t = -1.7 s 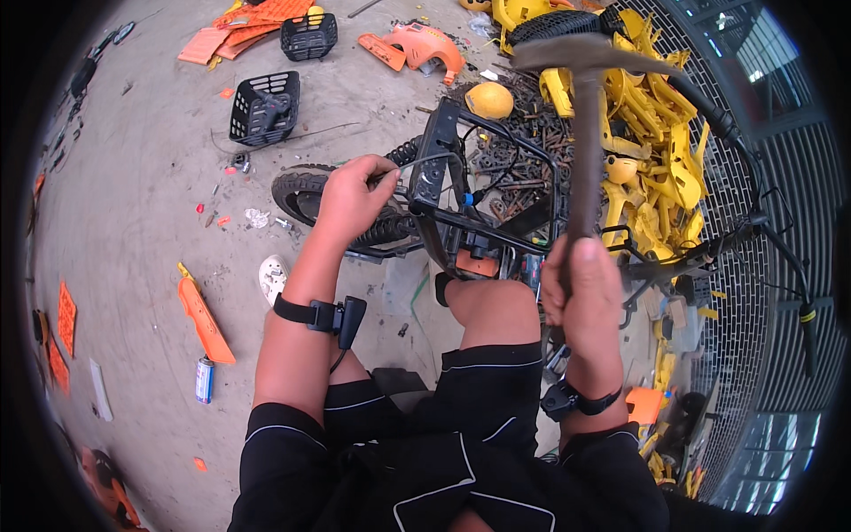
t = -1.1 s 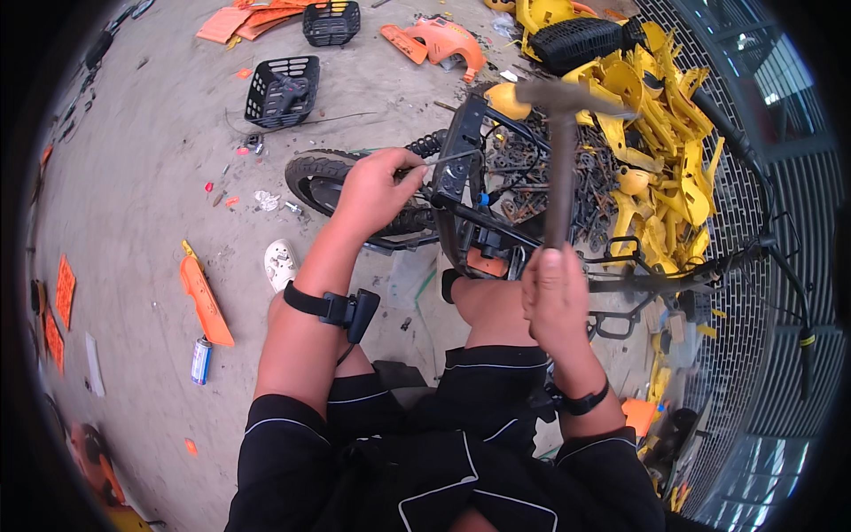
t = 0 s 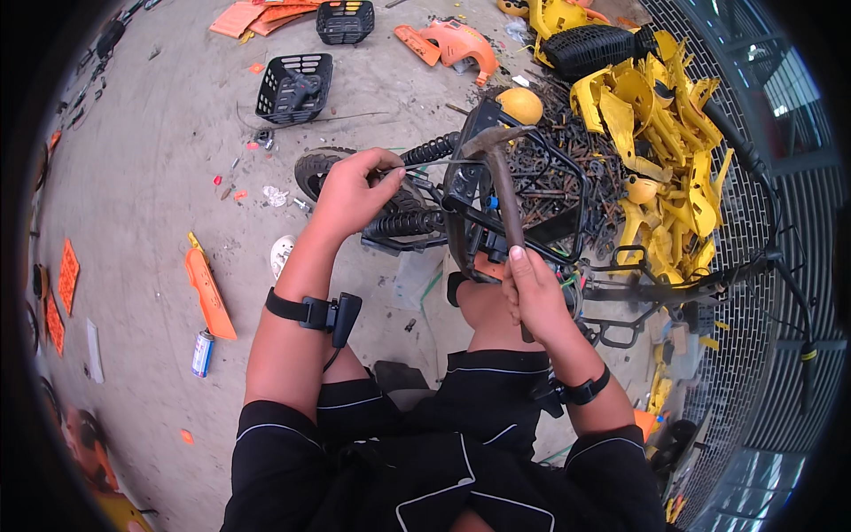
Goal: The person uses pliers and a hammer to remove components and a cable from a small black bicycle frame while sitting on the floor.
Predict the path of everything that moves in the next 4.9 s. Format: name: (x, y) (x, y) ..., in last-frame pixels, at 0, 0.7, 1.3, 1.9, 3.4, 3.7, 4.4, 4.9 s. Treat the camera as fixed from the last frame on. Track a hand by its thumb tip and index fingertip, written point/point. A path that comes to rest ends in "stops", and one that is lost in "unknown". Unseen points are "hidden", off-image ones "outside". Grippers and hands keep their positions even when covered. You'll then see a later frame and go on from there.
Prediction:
hammer with dark handle: (508, 203) (510, 211) (563, 185) (582, 179) (522, 207) (650, 181) (541, 192) (509, 222)
thin black cable: (436, 162) (455, 162) (436, 155) (441, 158) (454, 159) (451, 158) (459, 156) (427, 156)
left hand: (402, 175)/(398, 167) (440, 171)/(439, 160) (390, 167)/(388, 158) (405, 168)/(403, 160) (427, 170)/(426, 160) (430, 169)/(429, 160) (429, 168)/(428, 159) (397, 174)/(391, 171)
right hand: (516, 248)/(503, 272) (522, 259)/(511, 271) (568, 247)/(549, 272) (577, 243)/(557, 269) (543, 250)/(530, 274) (603, 250)/(572, 265) (556, 244)/(532, 266) (470, 244)/(465, 259)

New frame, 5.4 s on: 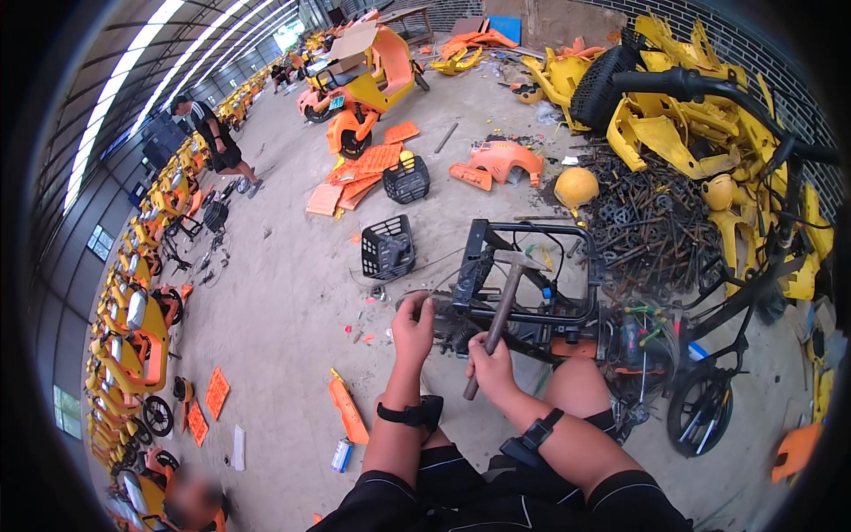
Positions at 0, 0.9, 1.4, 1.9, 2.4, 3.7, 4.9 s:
hammer with dark handle: (504, 309) (499, 313) (493, 315) (496, 317) (499, 316) (479, 307) (477, 314)
thin black cable: (448, 279) (464, 321) (459, 316) (460, 317) (464, 313) (457, 318) (453, 322)
left hand: (427, 303)/(425, 297) (441, 379)/(440, 372) (444, 382)/(446, 371) (453, 360)/(455, 362) (453, 360)/(456, 368) (440, 351)/(444, 348) (442, 360)/(445, 365)
right hand: (468, 342)/(470, 343) (453, 347)/(443, 344) (446, 345)/(439, 345) (447, 339)/(441, 341) (442, 345)/(437, 344) (430, 352)/(422, 353) (426, 349)/(423, 354)

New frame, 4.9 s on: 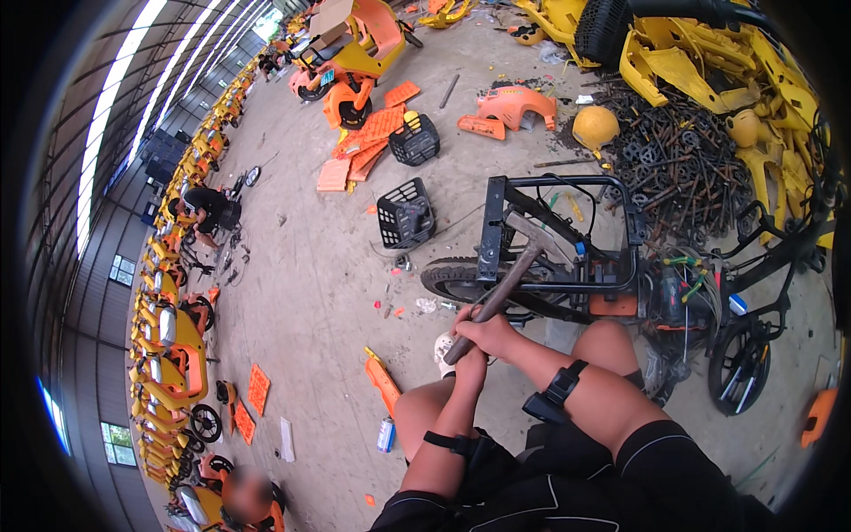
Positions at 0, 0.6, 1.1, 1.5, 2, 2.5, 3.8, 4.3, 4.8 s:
hammer with dark handle: (509, 282) (509, 282) (508, 282) (507, 283) (506, 284) (507, 283) (504, 285) (513, 292) (561, 286)
thin black cable: (484, 293) (484, 292) (483, 293) (482, 294) (481, 295) (482, 295) (483, 293) (452, 290) (481, 261)
left hand: (476, 334)/(481, 338) (476, 331)/(480, 337) (477, 332)/(474, 322) (478, 335)/(476, 327) (473, 331)/(476, 332) (478, 332)/(476, 326) (456, 334)/(462, 337) (426, 312)/(437, 319) (454, 282)/(464, 285)
right hand: (458, 327)/(455, 333) (457, 328)/(454, 333) (453, 329)/(452, 333) (452, 331)/(451, 332) (452, 331)/(452, 333) (453, 332)/(452, 332) (452, 333)/(463, 286) (479, 331)/(460, 311) (492, 329)/(480, 322)

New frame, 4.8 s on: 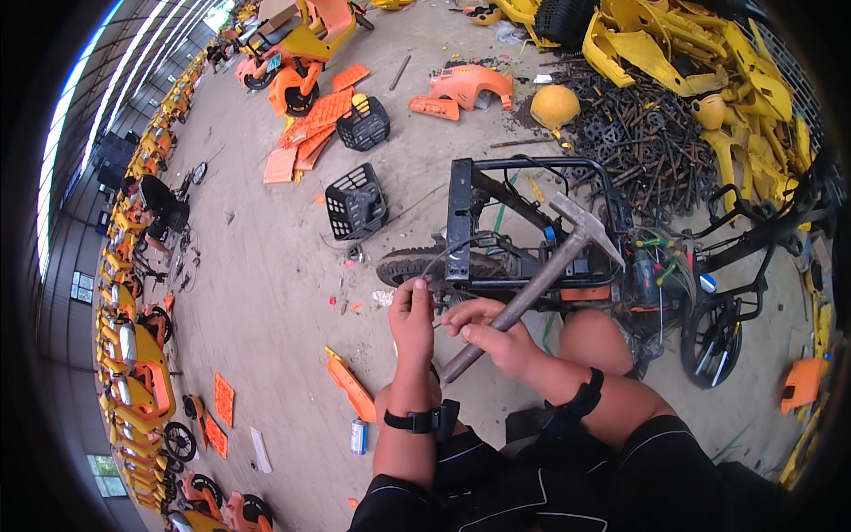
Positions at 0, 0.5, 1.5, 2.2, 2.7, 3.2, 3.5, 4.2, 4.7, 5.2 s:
hammer with dark handle: (541, 282) (484, 261) (485, 264) (478, 278) stops
thin black cable: (445, 255) (453, 233) (447, 226) (441, 232) (433, 252) (428, 271) (414, 263) (430, 258) (443, 252) (440, 245)
left hand: (418, 282)/(428, 284) (434, 253)/(431, 252) (435, 251)/(435, 248) (434, 250)/(436, 247) (430, 284)/(431, 278) (420, 311)/(424, 310) (416, 304)/(420, 304) (424, 300)/(425, 296) (430, 292)/(431, 288) (423, 280)/(427, 278)
right hand: (466, 334)/(453, 327) (463, 325)/(449, 318) (462, 330)/(444, 331) (475, 345)/(455, 344) (473, 344)/(450, 343) (453, 343)/(442, 341) (454, 339)/(443, 336) (445, 340)/(437, 332) (442, 343)/(441, 340) (432, 339)/(432, 342)

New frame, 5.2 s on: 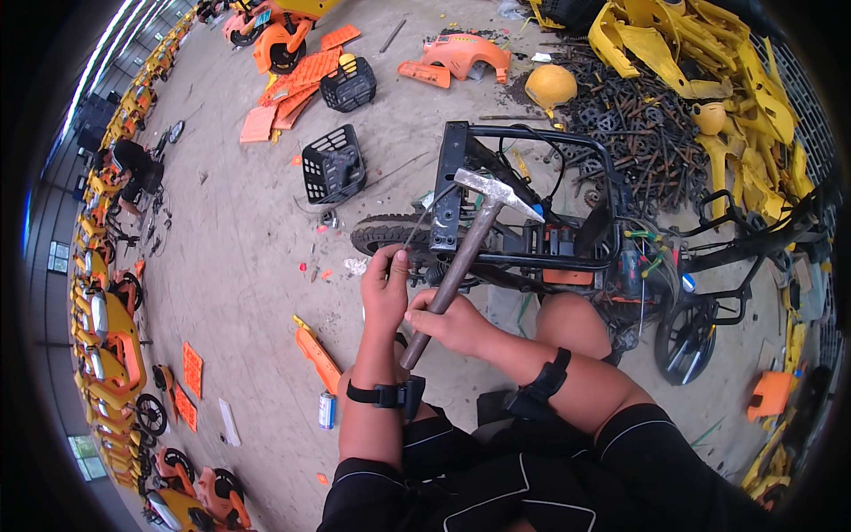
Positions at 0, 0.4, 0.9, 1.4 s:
hammer with dark handle: (464, 257) (461, 258) (466, 259) (466, 279)
thin black cable: (424, 215) (426, 215) (425, 225) (422, 240)
left hand: (403, 253)/(407, 250) (407, 250)/(411, 247) (416, 267)/(417, 264) (415, 282)/(416, 281)
right hand: (411, 318)/(410, 321) (406, 319)/(407, 324) (421, 331)/(420, 331) (426, 344)/(424, 345)

